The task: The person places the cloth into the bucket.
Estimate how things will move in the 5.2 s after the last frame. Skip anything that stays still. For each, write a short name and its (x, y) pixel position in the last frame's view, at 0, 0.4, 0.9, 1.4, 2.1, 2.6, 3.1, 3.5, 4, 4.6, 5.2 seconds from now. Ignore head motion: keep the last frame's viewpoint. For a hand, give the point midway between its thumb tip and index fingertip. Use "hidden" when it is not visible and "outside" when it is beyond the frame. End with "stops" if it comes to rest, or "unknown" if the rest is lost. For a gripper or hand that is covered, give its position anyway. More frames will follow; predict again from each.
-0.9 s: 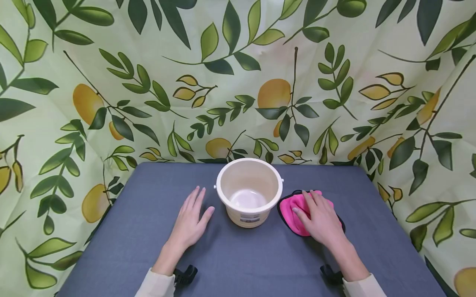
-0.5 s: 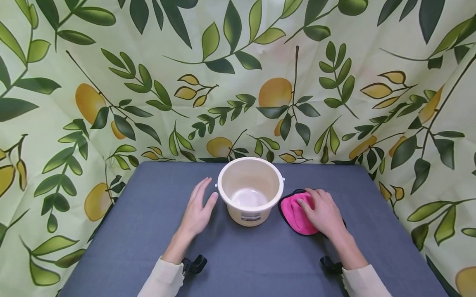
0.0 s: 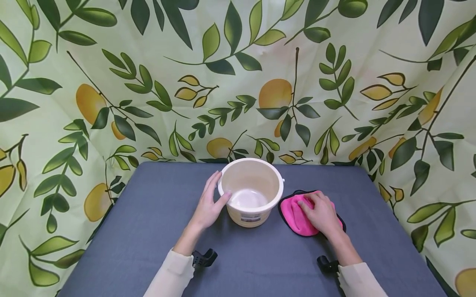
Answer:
pink cloth with black trim: (308, 213) (308, 214) (305, 213) (306, 206) (311, 189) (315, 175) (295, 166) (279, 163) (259, 168) (253, 180) (250, 191)
right hand: (305, 201) (305, 202) (313, 197) (323, 185) (331, 164) (335, 145) (318, 132) (293, 126) (271, 133) (260, 153) (248, 176)

